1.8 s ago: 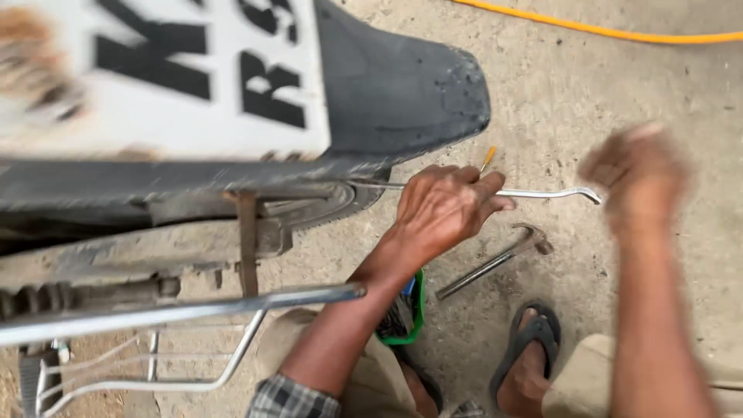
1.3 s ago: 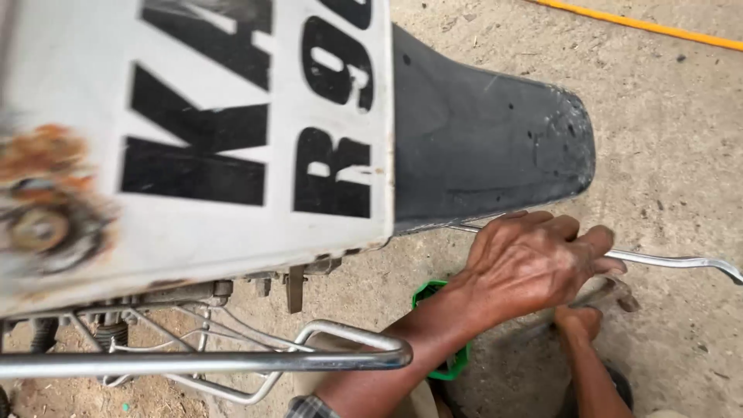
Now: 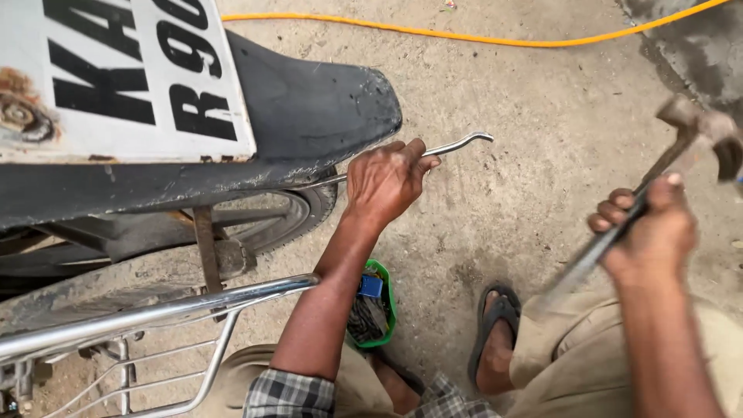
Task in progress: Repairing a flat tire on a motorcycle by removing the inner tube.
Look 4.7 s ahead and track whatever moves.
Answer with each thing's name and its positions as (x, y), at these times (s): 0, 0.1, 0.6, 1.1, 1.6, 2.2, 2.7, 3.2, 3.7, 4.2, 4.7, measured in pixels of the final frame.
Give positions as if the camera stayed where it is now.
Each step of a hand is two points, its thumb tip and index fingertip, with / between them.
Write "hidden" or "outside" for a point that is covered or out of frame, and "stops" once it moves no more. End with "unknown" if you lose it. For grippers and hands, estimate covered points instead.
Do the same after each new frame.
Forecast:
silver tire lever: (401, 161) (405, 168) (403, 186) (402, 190) (411, 197) (400, 204) (395, 250) (375, 272) (365, 276) (348, 277) (322, 255)
claw hammer: (639, 203) (546, 240) (532, 262) (550, 272) (484, 278) (479, 303) stops
left hand: (438, 160)/(418, 164) (433, 159)/(419, 161) (439, 193)/(425, 177) (439, 197)/(418, 192) (438, 207)/(424, 190) (348, 228)/(332, 214) (275, 192)/(288, 208) (277, 191)/(286, 205) (282, 189)/(285, 206) (290, 196)/(290, 208) (299, 195)/(318, 206)
right hand: (623, 189)/(602, 185) (580, 195)/(563, 187) (548, 240)/(540, 237) (543, 255)/(554, 219) (476, 254)/(497, 244) (439, 209)/(441, 225) (437, 293)/(443, 296) (397, 324)/(402, 327) (377, 340)/(375, 341) (349, 345)/(341, 349) (305, 284)/(300, 290)

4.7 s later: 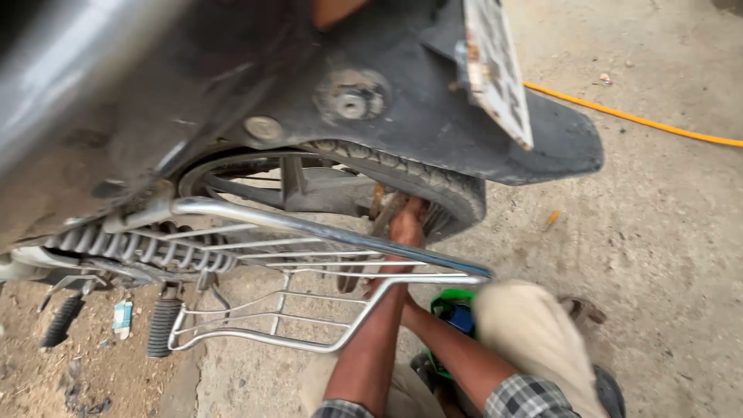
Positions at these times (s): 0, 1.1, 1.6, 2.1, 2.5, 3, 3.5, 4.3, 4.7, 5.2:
silver tire lever: (401, 255) (454, 278) (514, 270) (521, 263) (533, 234) (547, 211) (566, 216) (562, 208) (555, 204) (554, 203)
claw hammer: (571, 316) (571, 316) (571, 316) (571, 316) (571, 316) (571, 316) (571, 316) (604, 307) outside outside
motorcycle rear wheel: (313, 192) (315, 204) (308, 203) (307, 209) (315, 199) stops
left hand: (414, 194)/(423, 209) (420, 195)/(423, 187) (452, 223)/(436, 199) (465, 218)/(452, 206) (458, 209)/(443, 200) (477, 227)/(450, 215) (588, 224)/(582, 214) (595, 215)/(591, 204) (600, 208)/(587, 205) (597, 206)/(584, 203)
right hand: (378, 275)/(370, 279) (452, 305)/(455, 304) (542, 307)/(542, 288) (551, 294)/(554, 282) (576, 248)/(597, 261) (564, 230)/(588, 220) (603, 279)/(624, 278) (579, 304)/(567, 317) outside/(704, 283) outside/(741, 288)

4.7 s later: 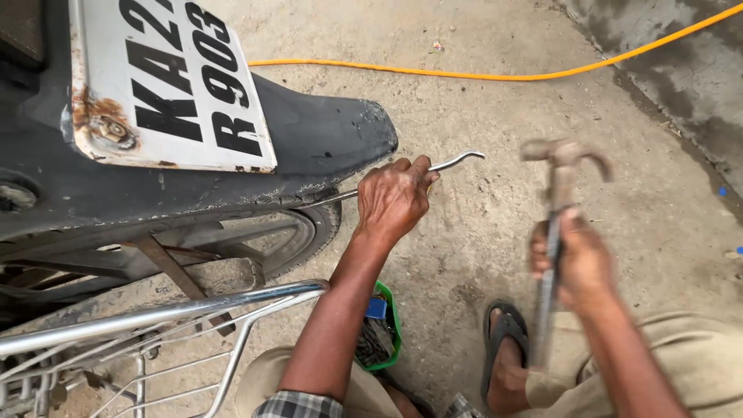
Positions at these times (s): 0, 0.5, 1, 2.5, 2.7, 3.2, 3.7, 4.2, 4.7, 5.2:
silver tire lever: (395, 182) (394, 182) (390, 194) (391, 215) (389, 204) (391, 260) (374, 282) (358, 287) (377, 278) (393, 271)
claw hammer: (555, 238) (571, 235) (551, 260) (450, 331) stops
left hand: (433, 173)/(423, 173) (430, 172)/(420, 173) (432, 197)/(418, 193) (429, 225)/(419, 214) (316, 240)/(297, 228) (271, 213)/(279, 207) (274, 209)/(279, 203) (282, 211)/(282, 211) (298, 222)/(301, 224) (308, 212)/(305, 194)
right hand: (577, 205)/(541, 209) (586, 197)/(567, 204) (573, 235)/(564, 245) (441, 189)/(425, 213) (433, 204)/(437, 221) (431, 296)/(433, 305) (391, 342)/(396, 336) (359, 341)/(365, 353) (308, 320)/(313, 316) (416, 299)/(418, 299)

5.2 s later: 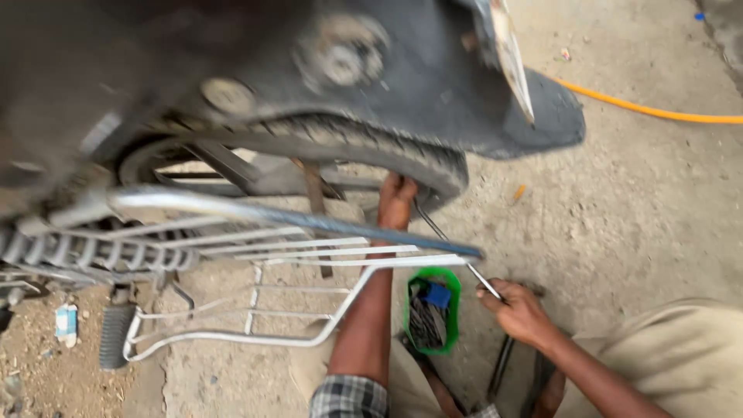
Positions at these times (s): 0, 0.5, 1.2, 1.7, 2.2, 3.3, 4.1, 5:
silver tire lever: (464, 261) (494, 247) (520, 215) (540, 167) (539, 189) (543, 192) (546, 186) (530, 201)
claw hammer: (507, 343) (507, 343) (507, 343) (507, 343) (507, 343) (509, 320) (702, 292) (642, 306)
left hand: (414, 178)/(412, 160) (395, 162)/(396, 146) (442, 178)/(410, 160) (439, 171)/(421, 167) (459, 198)/(428, 189) (550, 197)/(540, 192) (566, 195)/(553, 188) (556, 217)/(545, 205)
right hand: (480, 295)/(480, 296) (542, 300)/(539, 273) (576, 248)/(579, 237) (579, 185)/(587, 187) (569, 203)/(586, 199) (501, 303)/(507, 310) (719, 260)/(686, 266) (643, 272)/(626, 281)

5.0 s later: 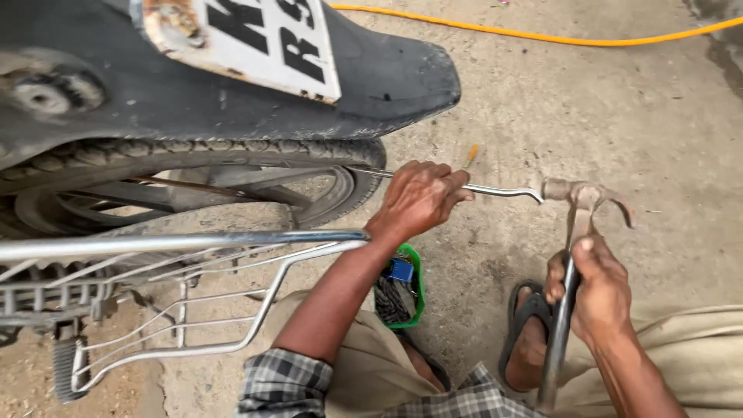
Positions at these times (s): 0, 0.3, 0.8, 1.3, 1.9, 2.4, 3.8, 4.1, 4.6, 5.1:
silver tire lever: (447, 185) (456, 195) (437, 193) (435, 250) (359, 259) (410, 231) (401, 239) (357, 259) (433, 232) (445, 197)
claw hammer: (571, 279) (497, 291) (480, 305) stops
motorcycle rear wheel: (192, 197) (192, 197) (192, 197) (192, 197) (192, 197) (198, 209) (208, 203) (203, 213) (196, 209) (206, 214)
left hand: (474, 197)/(465, 184) (471, 205)/(466, 191) (451, 206)/(449, 205) (329, 171)/(331, 181) (330, 182)/(328, 174) (313, 178)/(318, 174) (376, 192)/(364, 174) (353, 195)/(351, 185) (379, 196)/(358, 183) (385, 181)/(357, 164)
right hand: (580, 236)/(567, 248) (493, 257)/(511, 249) (512, 187)/(489, 200) (449, 286)/(447, 284) (343, 311)/(341, 311) (419, 246)/(431, 253) (415, 273)/(418, 303) (351, 277)/(347, 293) (454, 256)/(461, 257) (464, 204)/(468, 208)

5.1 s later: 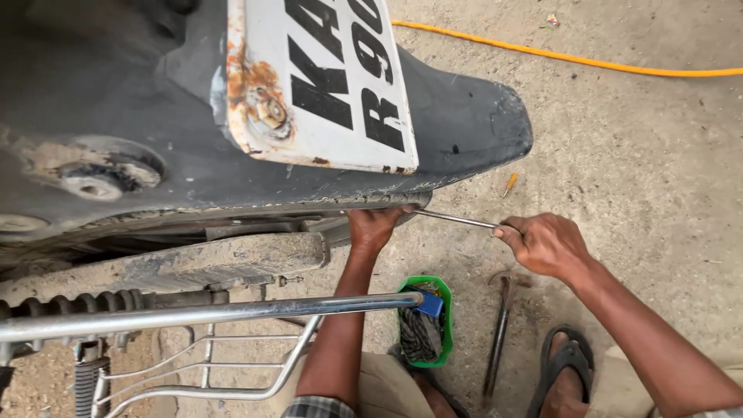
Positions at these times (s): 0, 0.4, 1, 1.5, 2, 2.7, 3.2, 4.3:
silver tire lever: (476, 223) (390, 284) (418, 309) (470, 245) (461, 230) (442, 218) (436, 235) (485, 253)
motorcycle rear wheel: (226, 232) (216, 237) (206, 258) (217, 252) (188, 259) (202, 240) (225, 230) (215, 221)
left hand: (415, 204)/(385, 182) (419, 217)/(399, 189) (422, 229)/(406, 204) (421, 238)/(379, 206) (322, 206)/(250, 207) (324, 238)/(320, 235) (357, 242)/(357, 236) (378, 217)/(367, 205)
right hand: (497, 233)/(499, 236) (384, 309)/(383, 323) (421, 330)/(425, 330) (463, 273)/(472, 221) (442, 250)/(459, 201) (407, 230)/(439, 176) (411, 236)/(419, 205) (524, 286)/(524, 267)

